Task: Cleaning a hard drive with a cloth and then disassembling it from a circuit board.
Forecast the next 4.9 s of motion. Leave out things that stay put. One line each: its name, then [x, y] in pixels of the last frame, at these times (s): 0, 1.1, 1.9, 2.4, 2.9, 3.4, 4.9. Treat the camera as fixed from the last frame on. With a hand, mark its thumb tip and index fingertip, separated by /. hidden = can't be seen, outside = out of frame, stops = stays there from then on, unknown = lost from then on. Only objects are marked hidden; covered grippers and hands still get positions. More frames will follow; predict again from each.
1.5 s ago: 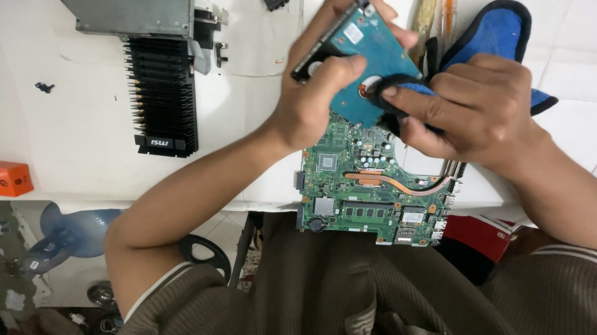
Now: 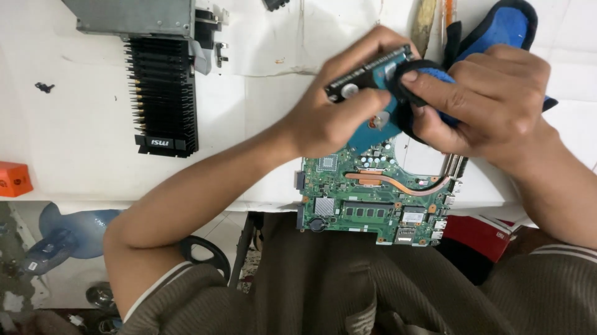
left hand: [386, 98]/[405, 77] [386, 110]/[412, 91] [381, 100]/[405, 73] [390, 113]/[405, 99] [395, 118]/[409, 103] [381, 80]/[403, 53] [357, 45]/[383, 12]
right hand: [421, 112]/[409, 78] [422, 120]/[408, 87] [417, 123]/[401, 92] [406, 118]/[396, 95] [410, 123]/[399, 95] [416, 124]/[403, 91] [410, 120]/[395, 95]

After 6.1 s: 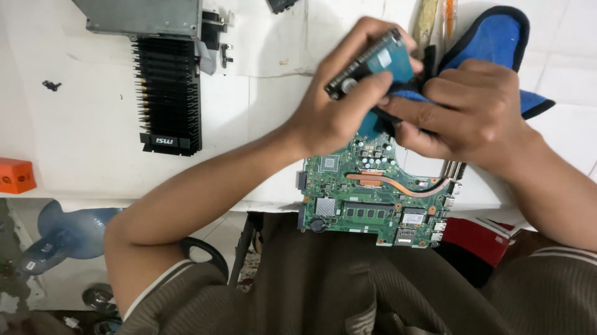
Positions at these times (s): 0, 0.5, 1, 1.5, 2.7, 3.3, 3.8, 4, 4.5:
left hand: [389, 79]/[404, 53] [372, 60]/[387, 24] [379, 69]/[394, 30] [391, 82]/[409, 56] [383, 73]/[398, 36] [383, 72]/[399, 43] [381, 70]/[397, 31] [394, 79]/[411, 50] [360, 47]/[382, 20]
right hand: [397, 123]/[390, 106] [398, 127]/[386, 105] [395, 125]/[386, 107] [396, 124]/[387, 108] [395, 129]/[383, 107] [389, 125]/[381, 110] [393, 129]/[380, 108] [390, 133]/[379, 114] [390, 134]/[375, 111]

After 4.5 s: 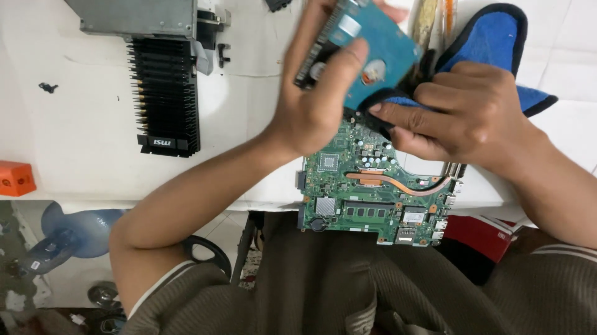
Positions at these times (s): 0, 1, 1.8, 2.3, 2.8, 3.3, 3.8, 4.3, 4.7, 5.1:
left hand: [360, 45]/[383, 17] [367, 52]/[382, 12] [330, 37]/[337, 9] [326, 30]/[330, 12] [355, 45]/[381, 14] [356, 45]/[386, 23] [374, 59]/[390, 30] [385, 74]/[409, 52] [397, 94]/[410, 82] [390, 95]/[405, 85]
right hand: [391, 132]/[376, 110] [391, 129]/[376, 108] [396, 125]/[380, 104] [391, 131]/[376, 108] [401, 114]/[388, 91] [406, 108]/[393, 88] [426, 89]/[414, 65] [424, 101]/[410, 72] [423, 106]/[411, 77] [419, 112]/[407, 83]

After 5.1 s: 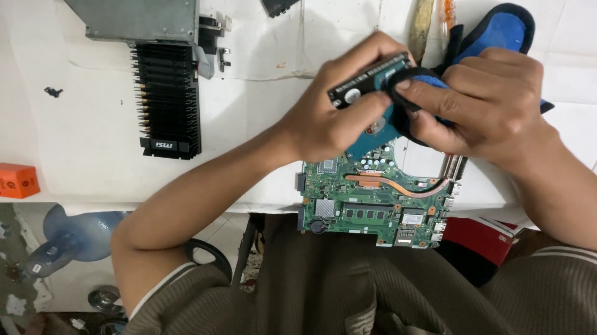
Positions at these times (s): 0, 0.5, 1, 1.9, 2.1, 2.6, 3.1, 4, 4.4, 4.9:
left hand: [388, 99]/[402, 89] [359, 54]/[381, 26] [356, 57]/[379, 24] [365, 59]/[391, 36] [390, 99]/[400, 95] [386, 108]/[397, 107] [390, 102]/[400, 97] [377, 65]/[391, 42] [377, 65]/[392, 38] [383, 73]/[396, 46]
right hand: [417, 116]/[405, 88] [399, 119]/[387, 98] [419, 111]/[405, 82] [418, 114]/[406, 86] [417, 115]/[404, 87] [412, 120]/[399, 97] [413, 121]/[401, 94] [387, 133]/[374, 115] [382, 138]/[369, 118] [385, 131]/[376, 113]

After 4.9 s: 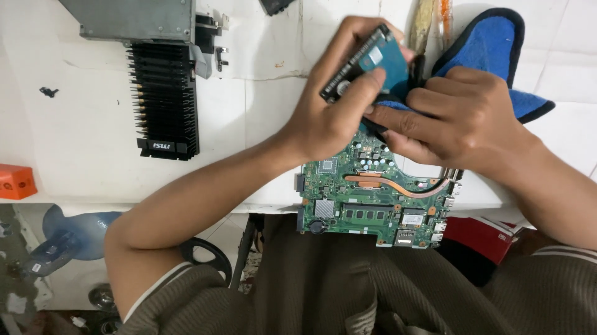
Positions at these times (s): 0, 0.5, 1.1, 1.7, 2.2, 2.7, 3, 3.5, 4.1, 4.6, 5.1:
left hand: [383, 74]/[396, 46] [382, 71]/[394, 43] [380, 68]/[396, 39] [387, 78]/[402, 53] [379, 68]/[394, 40] [379, 70]/[392, 45] [379, 69]/[391, 43] [371, 61]/[390, 25] [360, 52]/[385, 23] [369, 57]/[380, 16] [337, 36]/[386, 12]
right hand: [385, 132]/[375, 114] [387, 132]/[378, 112] [388, 132]/[379, 112] [388, 132]/[377, 114] [389, 131]/[377, 111] [389, 130]/[376, 110] [389, 130]/[377, 110] [393, 116]/[384, 98] [440, 78]/[449, 24] [364, 120]/[413, 33] [440, 109]/[474, 13]

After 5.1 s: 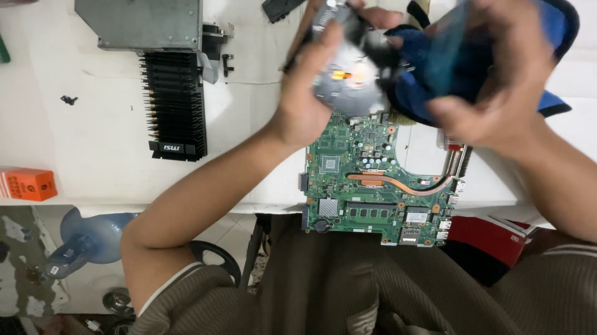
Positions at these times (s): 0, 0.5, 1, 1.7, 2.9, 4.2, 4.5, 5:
left hand: [334, 38]/[380, 14] [327, 58]/[350, 53] [291, 73]/[329, 19] [314, 85]/[356, 52] [296, 133]/[322, 129] [302, 112]/[316, 42] [298, 108]/[321, 42] [297, 104]/[319, 45]
right hand: [438, 106]/[467, 12] [539, 67]/[509, 21] [486, 146]/[407, 56] [455, 61]/[445, 43] [442, 121]/[451, 98] [449, 132]/[425, 125] [448, 140]/[423, 129] [449, 134]/[422, 127]

